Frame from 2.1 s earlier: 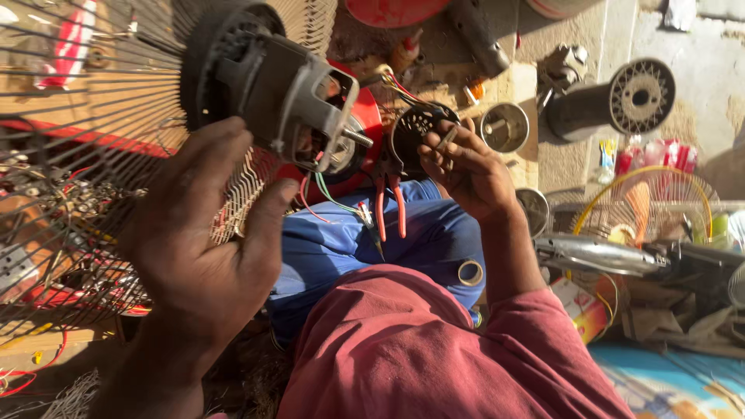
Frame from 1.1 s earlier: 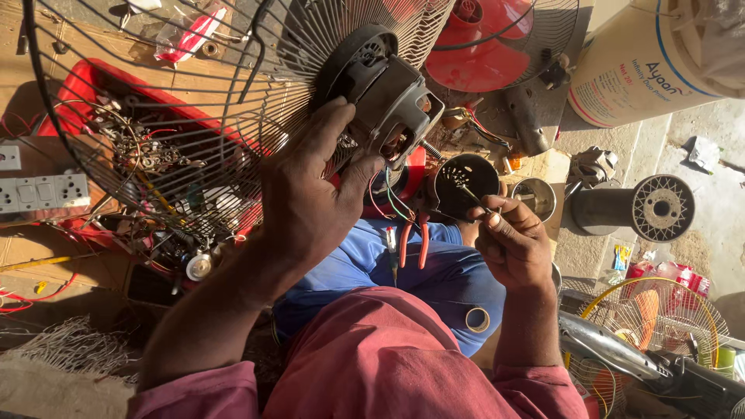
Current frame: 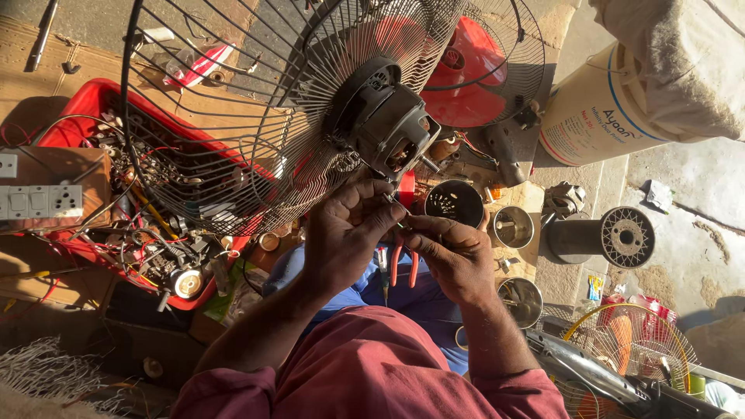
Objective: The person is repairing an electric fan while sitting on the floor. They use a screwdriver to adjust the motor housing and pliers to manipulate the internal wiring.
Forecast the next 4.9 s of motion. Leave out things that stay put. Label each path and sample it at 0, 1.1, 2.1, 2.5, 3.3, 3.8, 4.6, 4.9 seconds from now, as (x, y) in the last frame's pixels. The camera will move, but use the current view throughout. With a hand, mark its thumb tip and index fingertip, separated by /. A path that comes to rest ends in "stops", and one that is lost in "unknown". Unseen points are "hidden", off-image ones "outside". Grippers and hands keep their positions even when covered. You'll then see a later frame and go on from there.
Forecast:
electric fan with wire grille and exposed motor: (370, 111) (361, 116) (350, 114) (350, 114) (350, 112) (351, 111) (355, 111) (369, 117)
long thin metal bolt: (398, 213) (377, 169) hidden hidden hidden hidden (480, 162) (442, 243)
left hand: (396, 208)/(395, 189) (394, 186)/(343, 123) (380, 186)/(331, 128) (378, 183)/(332, 127) (383, 180)/(333, 127) (396, 181)/(337, 129) (390, 186)/(334, 122) (373, 192)/(337, 114)
right hand: (417, 240)/(411, 221) (392, 197)/(391, 183) (363, 177)/(377, 162) (365, 174)/(389, 147) (372, 176)/(387, 154) (371, 170)/(388, 153) (506, 181)/(488, 184) (465, 258)/(460, 251)

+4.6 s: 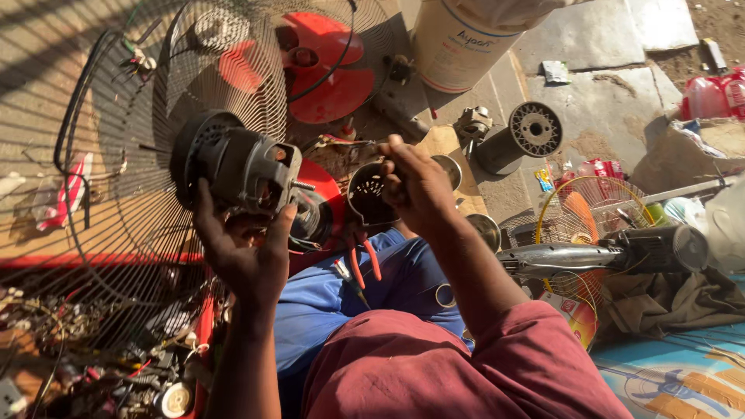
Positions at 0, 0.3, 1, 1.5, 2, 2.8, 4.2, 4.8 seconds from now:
electric fan with wire grille and exposed motor: (218, 161) (231, 160) (233, 162) (236, 165) (237, 165) (230, 165) (252, 173) (250, 172)
long thin metal bolt: (363, 143) (381, 226) (305, 208) (302, 204) (301, 202) hidden hidden hidden
left hand: (290, 210)/(203, 180) (276, 225)/(198, 173) (245, 248)/(190, 167) (249, 246)/(194, 169) (251, 246)/(194, 169) (307, 208)/(218, 183) (324, 184)/(234, 176) (324, 185)/(237, 177)
right hand: (394, 148)/(382, 158) (407, 228)/(400, 225) (324, 214)/(316, 209) (329, 217)/(314, 202) (321, 222)/(312, 206) (323, 162)/(324, 160) (334, 125)/(326, 126) (333, 121)/(321, 126)

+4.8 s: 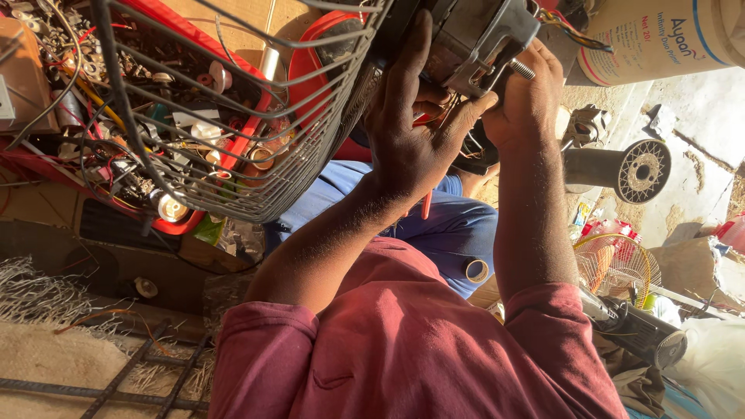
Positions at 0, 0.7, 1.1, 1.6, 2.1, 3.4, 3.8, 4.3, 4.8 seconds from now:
electric fan with wire grille and exposed motor: (433, 26) (430, 0) (430, 1) outside (425, 2) outside outside outside (431, 3)
left hand: (489, 99)/(423, 22) (474, 102)/(413, 18) (463, 105)/(407, 13) (423, 106)/(400, 15) (426, 118)/(393, 10) (436, 137)/(405, 16) (432, 135)/(403, 16) (445, 140)/(399, 20) (465, 127)/(408, 28)
right hand: (521, 29)/(501, 24) (503, 34)/(491, 34) (524, 41)/(496, 49) (473, 143)/(468, 116) (457, 149)/(451, 116) (465, 125)/(463, 110) (467, 118)/(466, 104) (459, 109)/(460, 98) (457, 101)/(451, 84)

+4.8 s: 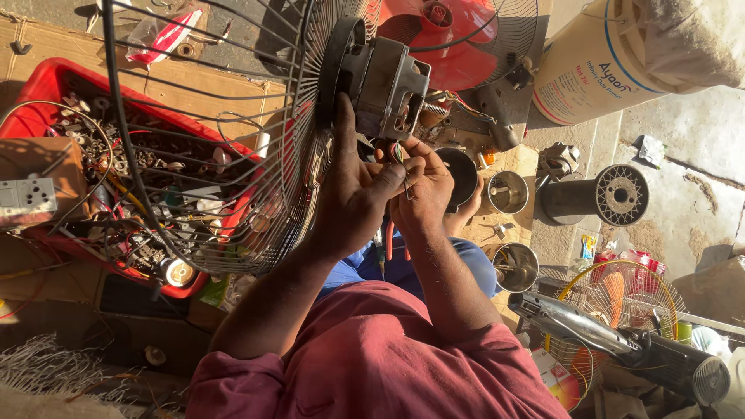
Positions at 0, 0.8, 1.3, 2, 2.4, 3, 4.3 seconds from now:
electric fan with wire grille and exposed motor: (355, 79) (353, 80) (381, 88) (340, 57) (344, 59) stops
left hand: (399, 166)/(346, 98) (397, 201)/(342, 93) (398, 158)/(383, 100) (395, 118)/(375, 63) (414, 104)/(392, 46) (434, 99)/(408, 57) (408, 112)/(394, 64)
right hand: (406, 149)/(400, 137) (393, 151)/(396, 138) (484, 180)/(481, 169) (406, 147)/(406, 134) (386, 131)/(387, 119) (495, 174)/(489, 167) (444, 116)/(441, 102)

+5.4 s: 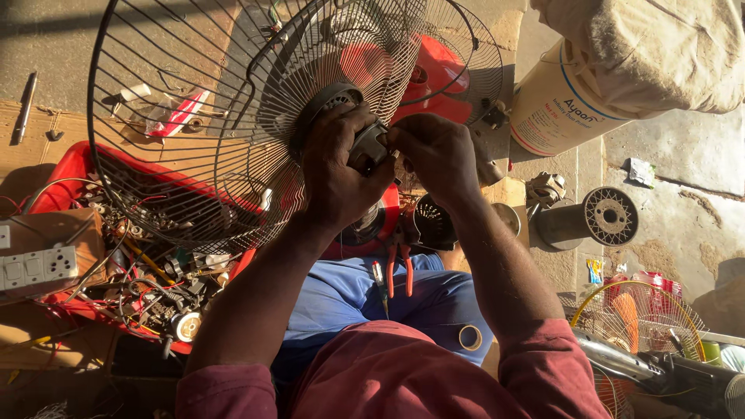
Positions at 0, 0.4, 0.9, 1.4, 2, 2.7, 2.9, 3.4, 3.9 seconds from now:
electric fan with wire grille and exposed motor: (332, 126) (332, 128) (329, 131) (328, 128) (330, 127) (343, 102) (346, 100) (348, 101) (353, 107)
left hand: (390, 153)/(370, 115) (395, 159)/(373, 115) (386, 147)/(359, 103) (386, 150)/(355, 99) (400, 153)/(353, 96) (419, 127)/(375, 73) (421, 115)/(380, 69) (420, 106)/(393, 65) (417, 119)/(392, 86)
right hand: (395, 135)/(393, 134) (388, 137)/(390, 130) (375, 130)/(383, 134) (380, 125)/(381, 128) (410, 110)/(405, 115) (429, 80)/(423, 105) (452, 83)/(435, 97) (446, 77)/(444, 93) (432, 77)/(432, 80)

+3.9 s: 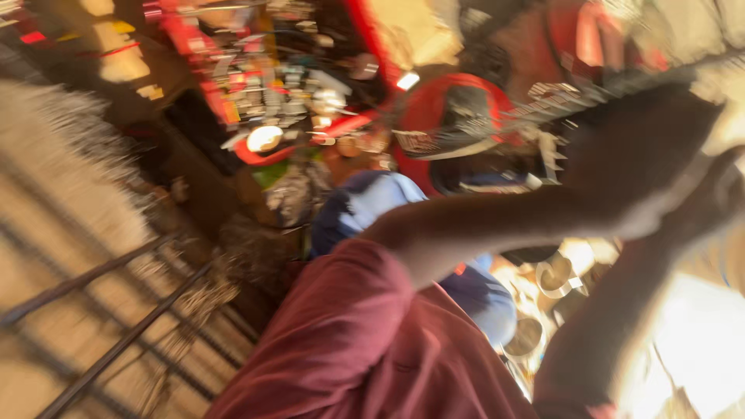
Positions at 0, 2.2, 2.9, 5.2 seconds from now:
electric fan with wire grille and exposed motor: (623, 105) hidden (590, 141) (560, 88)
red test lead wires: (46, 29) (46, 29) (46, 29) (148, 33)
right hand: (698, 140)/(688, 140) (561, 359)/(567, 358) (547, 337)/(553, 342) unknown

